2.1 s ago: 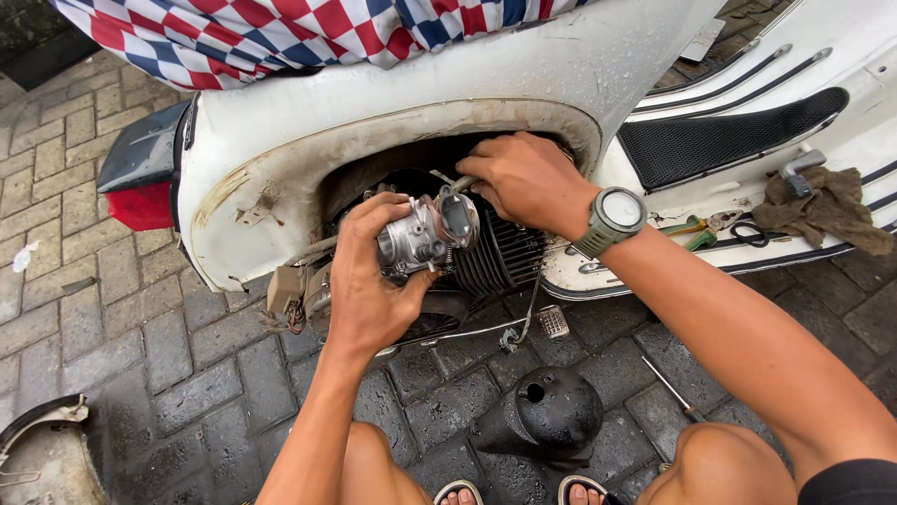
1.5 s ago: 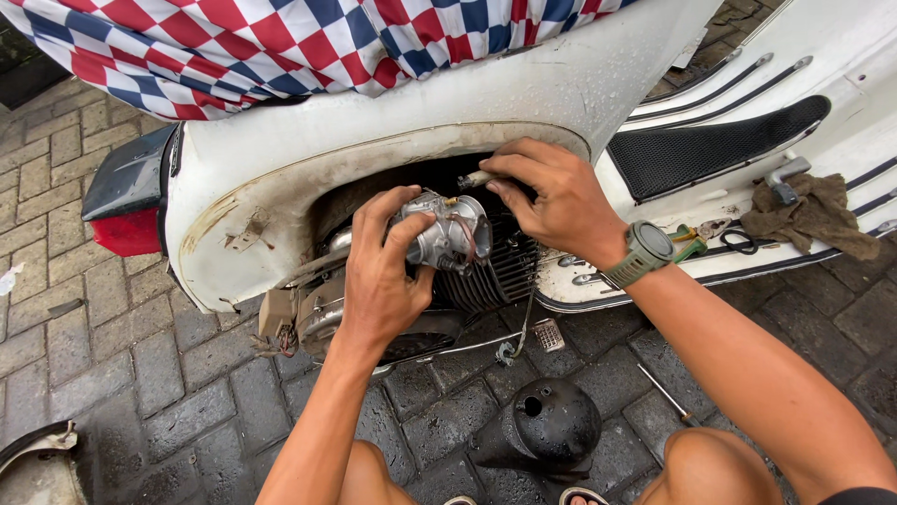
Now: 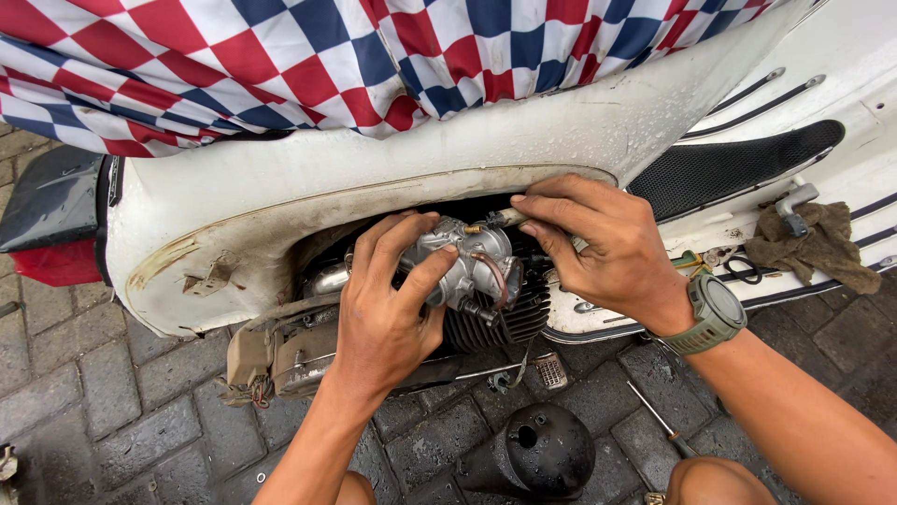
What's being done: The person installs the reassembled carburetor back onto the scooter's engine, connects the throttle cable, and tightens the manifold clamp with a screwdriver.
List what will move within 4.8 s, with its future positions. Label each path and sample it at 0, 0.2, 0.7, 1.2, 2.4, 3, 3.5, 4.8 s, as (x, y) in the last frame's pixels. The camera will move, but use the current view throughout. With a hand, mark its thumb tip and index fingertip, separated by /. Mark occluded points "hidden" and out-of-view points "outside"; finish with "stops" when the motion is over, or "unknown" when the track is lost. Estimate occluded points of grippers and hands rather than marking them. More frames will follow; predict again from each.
silver metal carburetor: (469, 265) (470, 262) (472, 264) (473, 263) (472, 274) (478, 275) (464, 263) (457, 247)
beige fuel hose: (509, 216) (504, 218) (495, 221) (490, 223) (493, 233) (493, 233) (497, 220) (558, 251)
left hand: (437, 271)/(458, 251) (437, 267)/(461, 246) (441, 266)/(461, 256) (447, 265)/(461, 258) (440, 274)/(459, 269) (456, 270)/(470, 270) (442, 292)/(446, 239) (444, 293)/(427, 220)
right hand: (521, 217)/(510, 211) (518, 217)/(509, 214) (524, 216)/(512, 235) (533, 226)/(508, 234) (540, 248)/(492, 210) (538, 250)/(486, 212) (525, 233)/(492, 210) (448, 285)/(480, 202)

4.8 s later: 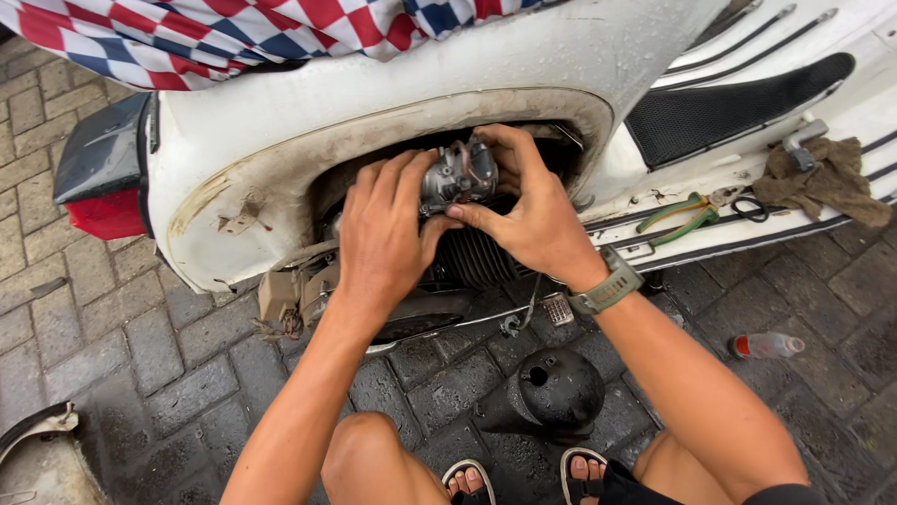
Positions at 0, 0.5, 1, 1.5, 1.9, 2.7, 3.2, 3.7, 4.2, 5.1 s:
silver metal carburetor: (458, 177) (462, 188) (469, 190) (472, 188) (475, 190) (467, 185) (467, 187) (468, 185) (454, 194) (414, 204)
left hand: (450, 227)/(430, 153) (460, 222)/(439, 150) (463, 225)/(452, 139) (470, 227)/(456, 143) (469, 225)/(457, 146) (464, 225)/(447, 152) (465, 225)/(442, 156) (460, 219)/(445, 167) (363, 214)/(364, 171) (371, 226)/(363, 180)
right hand: (451, 207)/(477, 129) (494, 198)/(503, 189) (499, 200)/(505, 198) (501, 199)/(503, 197) (506, 194)/(505, 192) (504, 192)/(497, 192) (500, 187)/(496, 187) (482, 215)/(482, 133) (446, 217)/(453, 138) (421, 225)/(419, 147)

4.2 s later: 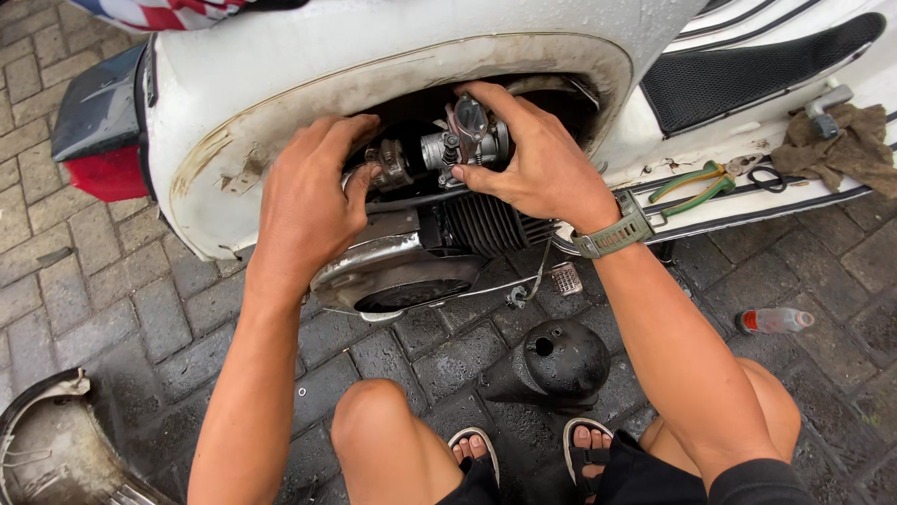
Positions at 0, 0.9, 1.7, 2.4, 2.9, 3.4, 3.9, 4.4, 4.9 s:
silver metal carburetor: (468, 143) (450, 151) (446, 148) stops
screwdriver with gray and orange handle: (696, 340) (696, 340) (696, 340) (696, 340) (696, 340) (696, 340) (725, 358) (752, 339) (580, 290)
left hand: (372, 168)/(373, 122) (379, 184)/(370, 136) (386, 183)/(378, 136) (387, 179)/(381, 138) (382, 185)/(372, 131) (576, 242)/(580, 206) (732, 349)/(738, 345) (732, 325)/(697, 320) (505, 225)/(530, 230)
right hand: (458, 172)/(467, 88) (432, 182)/(429, 98) (421, 182)/(420, 101) (418, 183)/(418, 102) (422, 181)/(409, 96) unknown

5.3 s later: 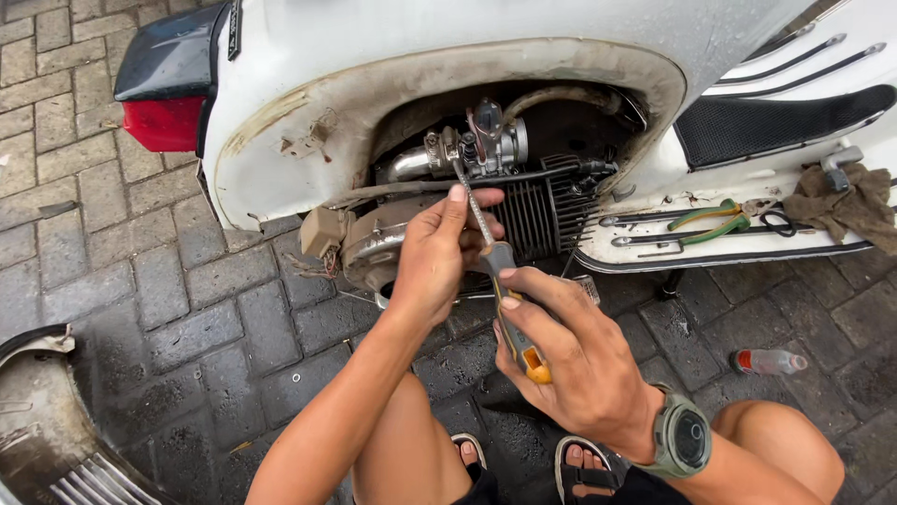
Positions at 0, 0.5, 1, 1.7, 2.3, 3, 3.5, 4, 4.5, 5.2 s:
screwdriver with gray and orange handle: (493, 250) (478, 238) (471, 237) (460, 233) (456, 243) (455, 234) (450, 236) (449, 233) (448, 240) (462, 262)
left hand: (462, 189)/(501, 200) (440, 168)/(426, 116) (450, 166)/(448, 117) (418, 148)/(434, 114) (431, 148)/(448, 125) (444, 164)/(448, 126) (428, 166)/(486, 112) (434, 165)/(481, 119) (423, 173)/(469, 113) (463, 285)/(482, 256)
right hand: (500, 338)/(510, 305) (477, 315)/(486, 291) (473, 317)/(467, 297) (447, 320)/(461, 286) (436, 338)/(439, 307) (414, 319)/(443, 292) (432, 323)/(428, 294) (415, 308)/(443, 284) (414, 312)/(463, 279) (434, 325)/(490, 315)

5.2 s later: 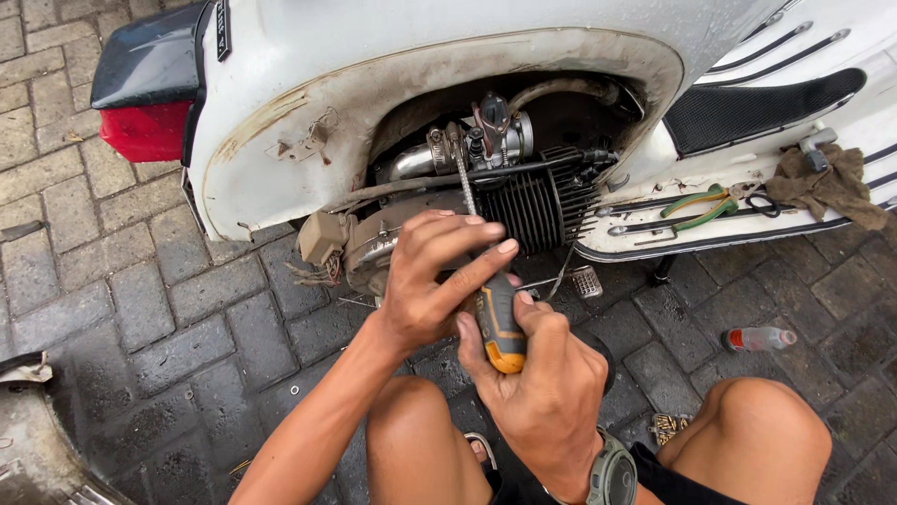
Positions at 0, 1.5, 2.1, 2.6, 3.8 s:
screwdriver with gray and orange handle: (484, 260) (487, 243) (473, 230) (476, 248) (473, 243)
left hand: (491, 283)/(508, 252) (447, 159)/(447, 130) (446, 151)/(444, 118) stops
right hand: (461, 326)/(519, 312) (471, 313)/(504, 268) (460, 289)/(490, 277) (486, 287)/(488, 288) (502, 276)/(459, 279)

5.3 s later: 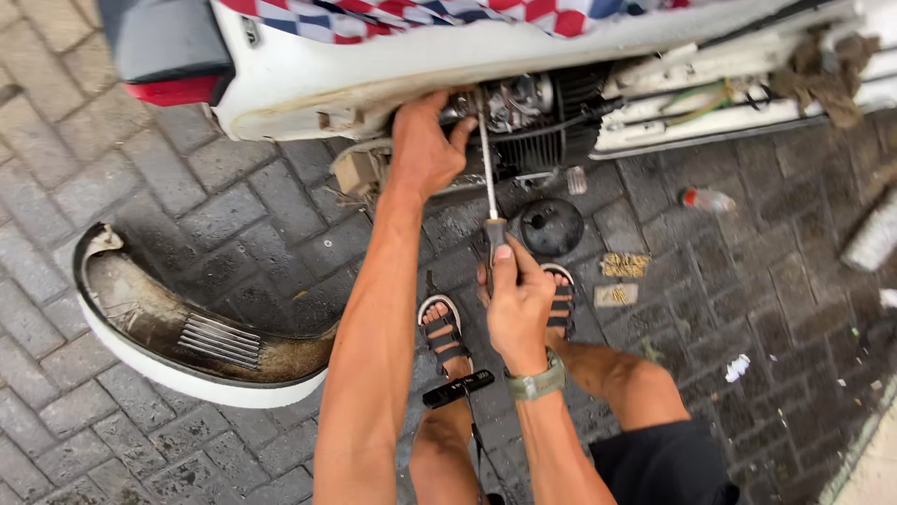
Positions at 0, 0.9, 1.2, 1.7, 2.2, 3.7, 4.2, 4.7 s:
screwdriver with gray and orange handle: (495, 222) (504, 223) (508, 224) (506, 219) (511, 221) (520, 224) (555, 259) (641, 242)
left hand: (479, 122)/(468, 93) (478, 122)/(471, 94) (478, 122)/(474, 90) (480, 120)/(475, 93) (477, 118)/(472, 89) (486, 120)/(472, 90) (486, 134)/(481, 95) (546, 237)/(542, 229)
right hand: (509, 253)/(491, 242) (517, 250)/(491, 252) (516, 252)/(493, 249) (515, 252)/(499, 243) (511, 258)/(510, 252) (522, 237)/(501, 223) (576, 280)/(550, 260) (650, 252)/(640, 240)

